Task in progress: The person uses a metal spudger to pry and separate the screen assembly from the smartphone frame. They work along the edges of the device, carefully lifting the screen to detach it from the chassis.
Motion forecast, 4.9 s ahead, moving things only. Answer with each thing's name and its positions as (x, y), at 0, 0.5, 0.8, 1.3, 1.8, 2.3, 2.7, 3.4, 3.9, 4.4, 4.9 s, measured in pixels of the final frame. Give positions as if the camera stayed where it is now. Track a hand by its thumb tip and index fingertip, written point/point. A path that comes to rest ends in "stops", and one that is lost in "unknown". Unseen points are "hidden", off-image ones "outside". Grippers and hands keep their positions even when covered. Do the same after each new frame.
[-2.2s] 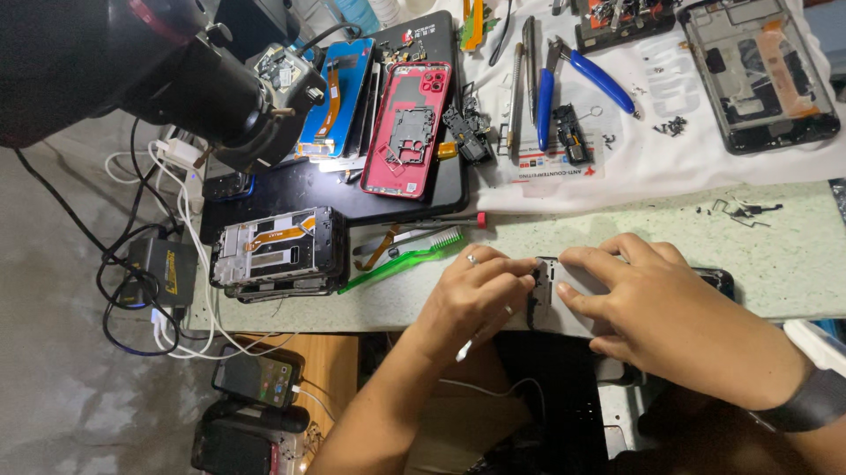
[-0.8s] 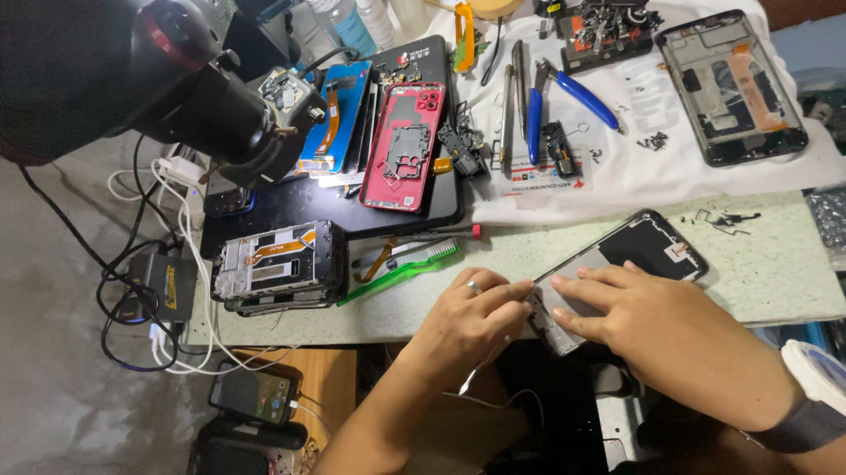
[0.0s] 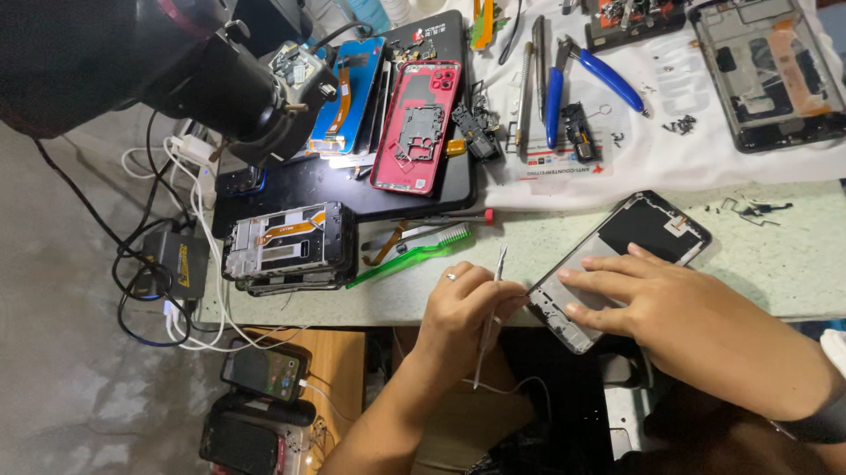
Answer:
metal spudger: (489, 317) (515, 304) (489, 297) (481, 285) (497, 303) (499, 299) (496, 298) (493, 291) (493, 293) stops
left hand: (524, 301)/(519, 291) (543, 285)/(535, 285) (517, 277)/(521, 268) (501, 270)/(502, 257) (541, 305)/(517, 285) (525, 298)/(517, 284) (527, 298)/(513, 283) (531, 295)/(506, 279) (534, 293)/(509, 281) (534, 291)/(511, 281) (529, 291)/(516, 286)
right hand: (639, 325)/(574, 309) (636, 327)/(574, 313) (637, 328)/(573, 306) (557, 295)/(543, 270) (543, 290)/(542, 277) (555, 302)/(550, 287) (558, 305)/(553, 294) (587, 243)/(587, 235) (752, 210)/(770, 189) (633, 236)/(642, 198) (646, 204)/(643, 205)

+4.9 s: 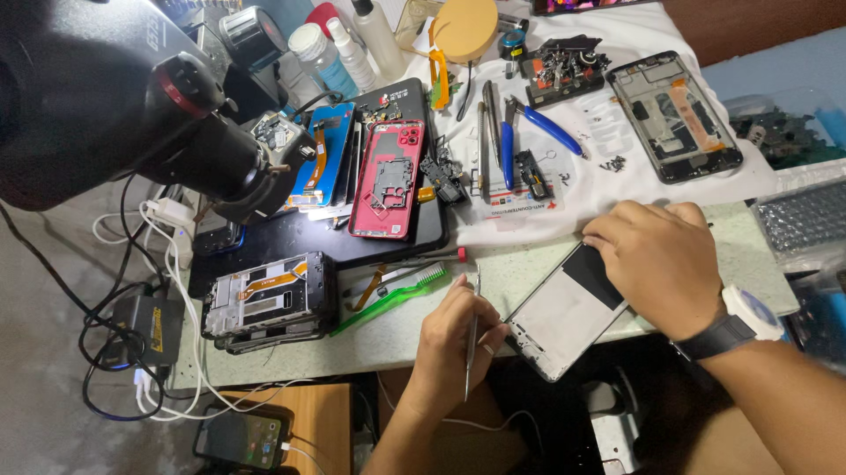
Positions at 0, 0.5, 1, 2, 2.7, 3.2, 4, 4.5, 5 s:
metal spudger: (472, 335) (470, 336) (471, 337) (471, 337) (466, 335) (439, 377) (470, 423) (475, 424) (479, 427)
left hand: (501, 326)/(488, 321) (497, 325)/(486, 321) (497, 326)/(486, 322) (495, 326)/(486, 321) (486, 323)/(480, 324) (480, 364)/(470, 334) (489, 367)/(490, 352) (487, 378)/(494, 354) (490, 384)/(491, 368)
right hand: (591, 240)/(589, 241) (602, 239)/(583, 228) (602, 234)/(591, 227) (669, 232)/(694, 221) (534, 390)/(508, 325) (531, 384)/(496, 326) (530, 386)/(508, 321) stops

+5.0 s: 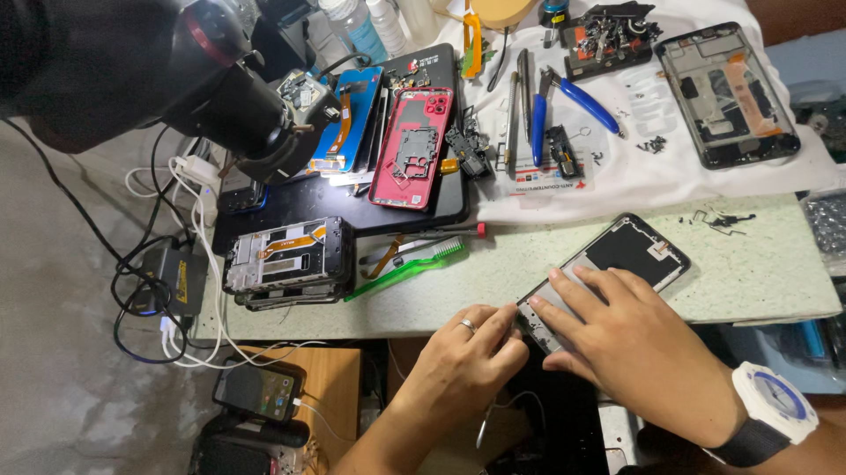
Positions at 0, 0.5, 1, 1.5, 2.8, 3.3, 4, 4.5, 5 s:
metal spudger: (494, 398) (500, 392) (494, 398) (504, 387) (514, 390) (517, 391) (519, 385) stops
left hand: (509, 358)/(511, 343) (517, 355)/(517, 339) (512, 363)/(515, 346) (519, 350)/(525, 335) (531, 354)/(532, 334) (531, 352)/(535, 328) (533, 341)/(538, 323) stops
right hand: (553, 362)/(537, 299) (551, 360)/(538, 297) (555, 358)/(540, 297) (558, 362)/(569, 266) (561, 364)/(550, 270) (560, 366)/(553, 269) (560, 367)/(568, 261) stops

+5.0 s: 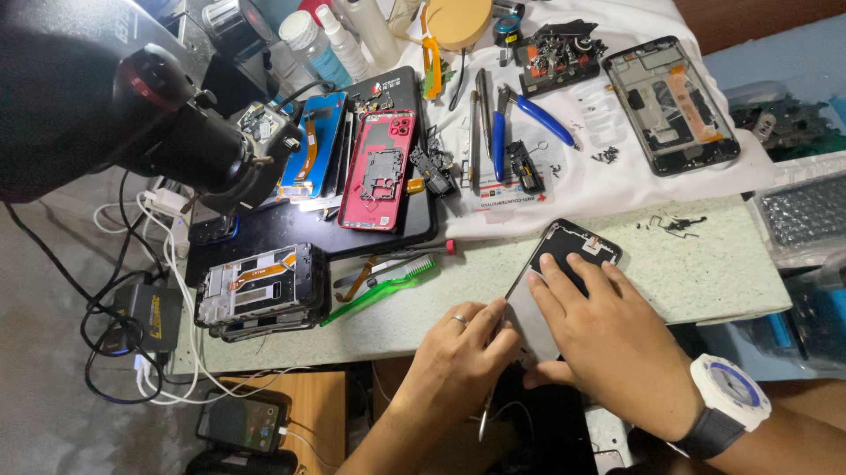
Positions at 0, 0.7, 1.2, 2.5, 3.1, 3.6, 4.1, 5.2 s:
metal spudger: (492, 397) (505, 372) (505, 379) (479, 420) (484, 412) (502, 379) (472, 419) (471, 428)
left hand: (504, 352)/(506, 333) (514, 335)/(518, 317) (515, 339)/(519, 320) (495, 371)/(496, 353) (497, 366)/(503, 341) (512, 339)/(516, 319) (487, 374)/(490, 358) (487, 377)/(489, 360)
right hand: (533, 382)/(536, 275) (532, 380)/(544, 277) (532, 386)/(543, 240) (538, 370)/(542, 229) (542, 364)/(523, 250) (547, 365)/(527, 267) (536, 365)/(510, 288) (538, 366)/(516, 284)

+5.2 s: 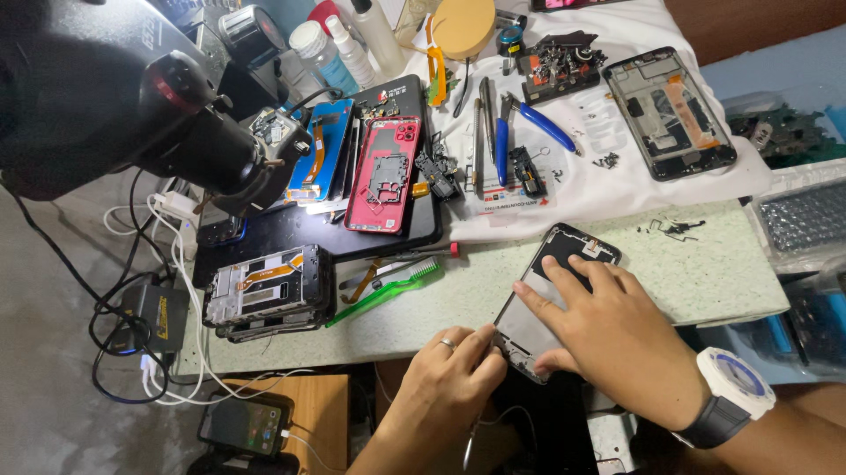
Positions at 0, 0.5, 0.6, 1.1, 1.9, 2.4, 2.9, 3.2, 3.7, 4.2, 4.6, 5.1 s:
smartphone screen assembly: (556, 302) (559, 305) (560, 305) (563, 308) (562, 310) (554, 314) (552, 317) (549, 318) (548, 322) stops
metal spudger: (475, 427) (505, 385) (496, 402) (506, 393) (522, 364) (510, 386) (520, 373) (510, 389) (508, 385) (501, 371) (514, 341) (518, 337)
left hand: (490, 377)/(493, 361) (518, 344)/(519, 327) (509, 358)/(511, 338) (518, 351)/(517, 333) (535, 325)/(538, 303) (518, 343)/(520, 326) (528, 329)/(528, 311) (518, 341)/(519, 324) (516, 340)/(518, 321) (514, 328)/(518, 310) (526, 302)/(533, 281) (528, 297)/(535, 280)
right hand: (540, 367)/(519, 286) (549, 367)/(529, 277) (543, 367)/(527, 269) (548, 372)/(531, 269) (547, 378)/(535, 272) (547, 387)/(529, 271) (543, 389)/(533, 268) (540, 391)/(533, 264) (548, 375)/(539, 263) (541, 371)/(540, 266) (542, 373)/(543, 271) (540, 380)/(542, 271)

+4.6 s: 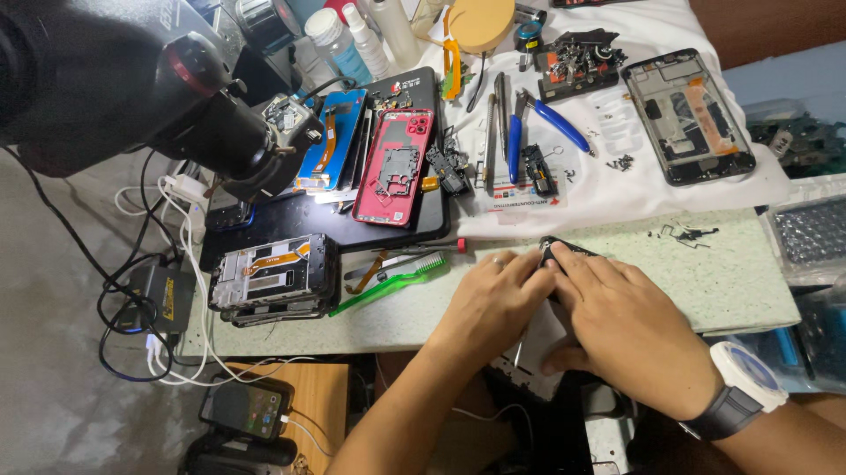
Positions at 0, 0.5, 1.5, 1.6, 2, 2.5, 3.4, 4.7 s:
metal spudger: (524, 335) (528, 332) (513, 387) (496, 419) (528, 336) (529, 339) (500, 417) (481, 442)
left hand: (537, 297)/(546, 276) (540, 292)/(547, 274) (522, 347)/(524, 329) (510, 372)/(513, 348) (538, 299)/(547, 278) (537, 296)/(541, 279) (506, 374)/(509, 357) (493, 381)/(491, 365)
right hand: (550, 369)/(555, 267) (547, 375)/(555, 266) (555, 369)/(542, 264) (556, 369)/(540, 266) (551, 370)/(549, 259) (550, 371)/(549, 254) (553, 370)/(542, 261) (553, 367)/(523, 284)

